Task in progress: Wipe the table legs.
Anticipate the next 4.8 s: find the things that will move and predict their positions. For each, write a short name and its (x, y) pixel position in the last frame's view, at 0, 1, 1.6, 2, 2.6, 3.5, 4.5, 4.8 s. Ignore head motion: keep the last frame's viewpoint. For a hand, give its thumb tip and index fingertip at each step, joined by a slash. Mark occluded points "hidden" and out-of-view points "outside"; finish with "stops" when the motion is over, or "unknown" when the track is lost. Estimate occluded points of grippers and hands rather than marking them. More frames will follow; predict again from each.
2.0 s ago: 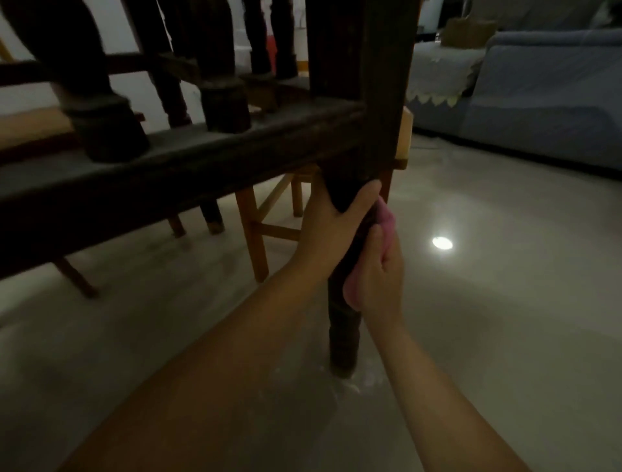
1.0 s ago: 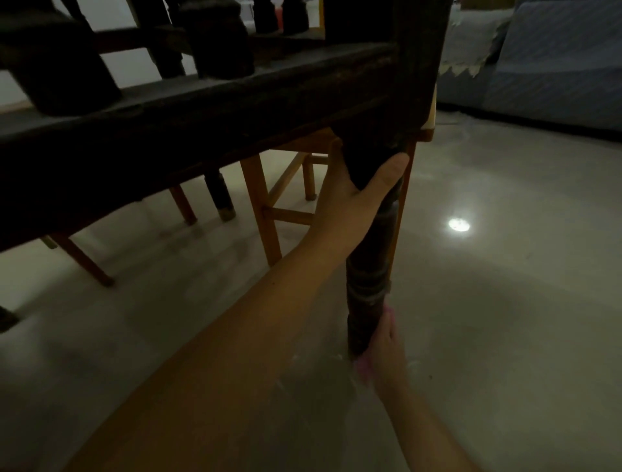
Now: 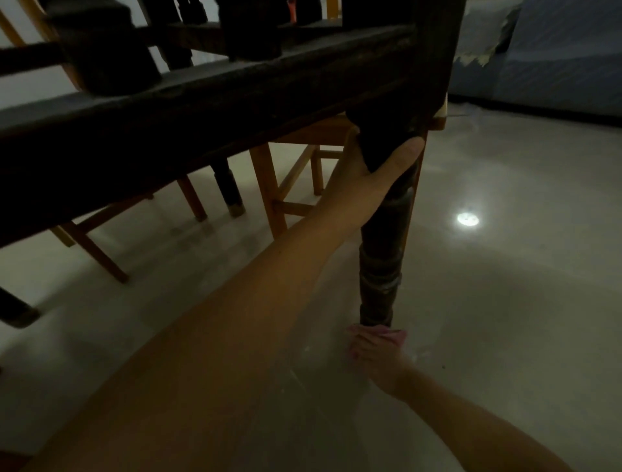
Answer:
pink cleaning cloth: (377, 338) (420, 213) (400, 280) (387, 346) (410, 295) (374, 300) (404, 304) (483, 350)
left hand: (413, 137)/(375, 122) (417, 136)/(380, 123) (416, 136)/(376, 122) (414, 139)/(376, 123) (417, 137)/(374, 122) (411, 139)/(373, 127) (419, 140)/(375, 120) (327, 350)/(312, 328)
right hand: (361, 384)/(363, 397) (414, 213)/(398, 196) (404, 206)/(381, 214) (392, 307)/(381, 323) (396, 289)/(404, 264) (364, 329)/(348, 306) (421, 262)/(396, 263) (491, 292)/(460, 292)

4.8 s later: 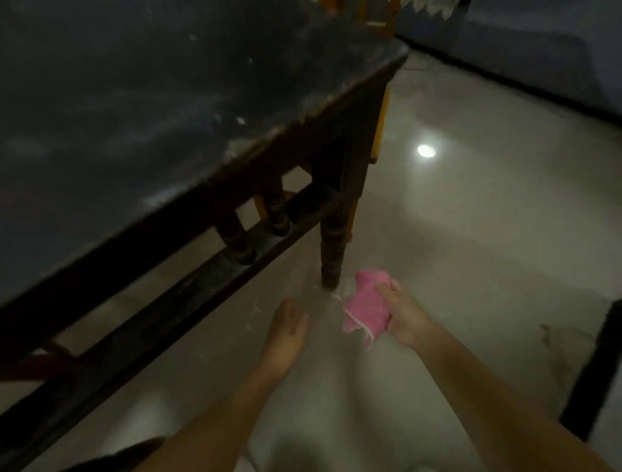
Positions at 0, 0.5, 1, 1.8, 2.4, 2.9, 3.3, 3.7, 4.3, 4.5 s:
pink cleaning cloth: (367, 306) outside outside outside outside outside outside outside (94, 454) (115, 449)
left hand: (306, 312)/(298, 301) outside unknown
right hand: (374, 283)/(364, 280) outside outside outside outside outside outside outside outside outside

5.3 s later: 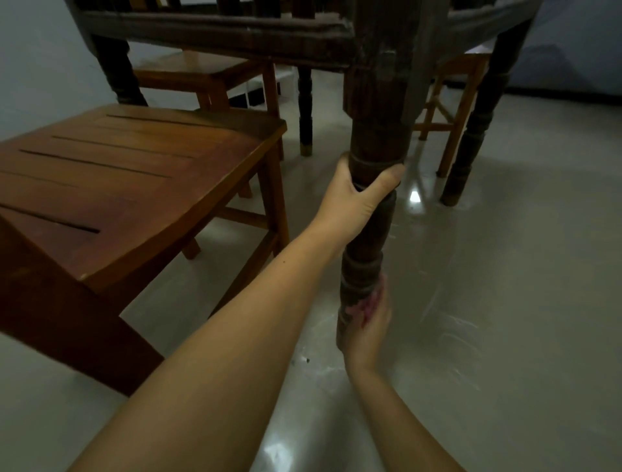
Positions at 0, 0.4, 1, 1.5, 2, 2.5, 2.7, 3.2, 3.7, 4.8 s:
pink cleaning cloth: (367, 304) (381, 274) (385, 266) (371, 290) (342, 282) (335, 289) (335, 280) (389, 337) (382, 294) (380, 290)
right hand: (360, 302)/(374, 280) (380, 276)/(391, 244) (382, 255)/(376, 235) (367, 288)/(391, 254) (335, 309)/(316, 285) (312, 323)/(303, 307) (327, 326)/(329, 305) (379, 325)/(376, 317) (379, 294)/(382, 277) (372, 292)/(383, 269)

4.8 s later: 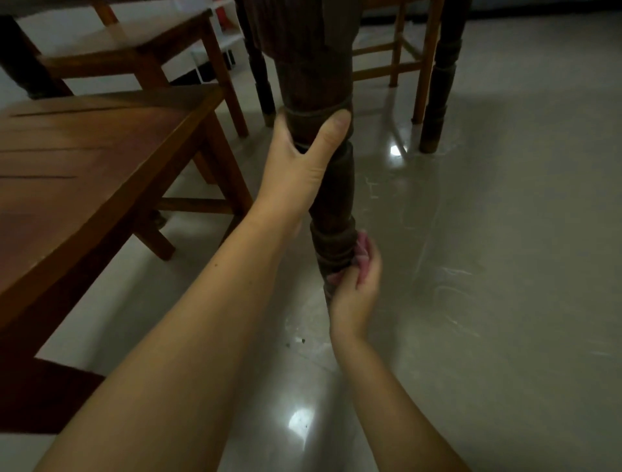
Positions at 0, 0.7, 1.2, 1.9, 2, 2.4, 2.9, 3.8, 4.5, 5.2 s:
pink cleaning cloth: (361, 259) (347, 239) (203, 155) hidden hidden hidden hidden outside outside outside
left hand: (346, 116)/(322, 92) (347, 118)/(317, 97) outside unknown
right hand: (352, 263)/(361, 236) (340, 239)/(351, 206) (250, 172)/(163, 111) unknown

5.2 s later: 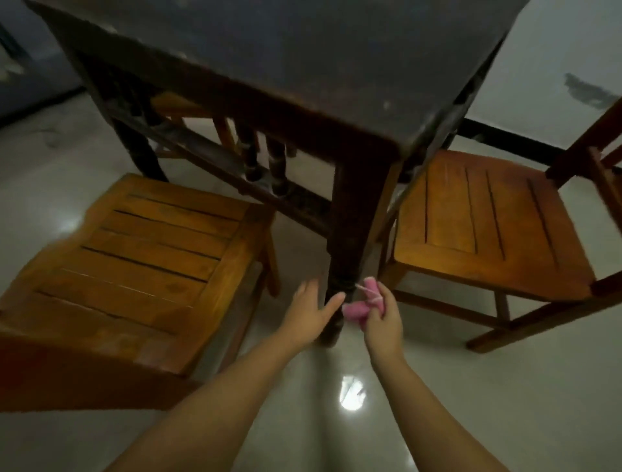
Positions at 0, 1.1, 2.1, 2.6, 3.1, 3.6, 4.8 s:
pink cleaning cloth: (366, 302) (333, 343) (344, 327) (345, 325) (346, 327) (346, 313) (322, 300)
left hand: (345, 290)/(321, 269) (360, 277)/(351, 253) stops
right hand: (371, 298)/(371, 279) (334, 340)/(339, 324) (342, 323)/(347, 305) (339, 330)/(349, 308) (341, 326)/(350, 310) (341, 327)/(351, 301) (343, 333)/(335, 321)

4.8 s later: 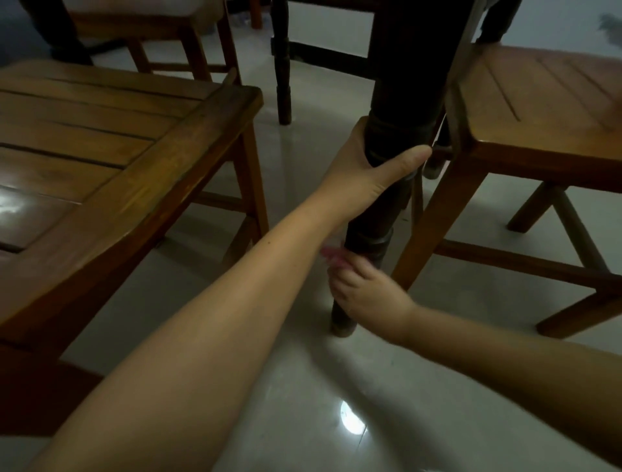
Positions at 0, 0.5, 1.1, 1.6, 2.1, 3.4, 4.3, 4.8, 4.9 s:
pink cleaning cloth: (335, 257) (330, 304) (368, 286) (372, 256) (388, 241) (385, 261) (376, 282) (372, 289) (378, 272)
right hand: (371, 305)/(357, 288) (352, 352)/(340, 341) (360, 284)/(383, 263) (351, 273)/(392, 246) (366, 268)/(407, 228) (376, 268)/(388, 238) (364, 298)/(380, 259) (358, 305)/(375, 272) (362, 288)/(382, 253)

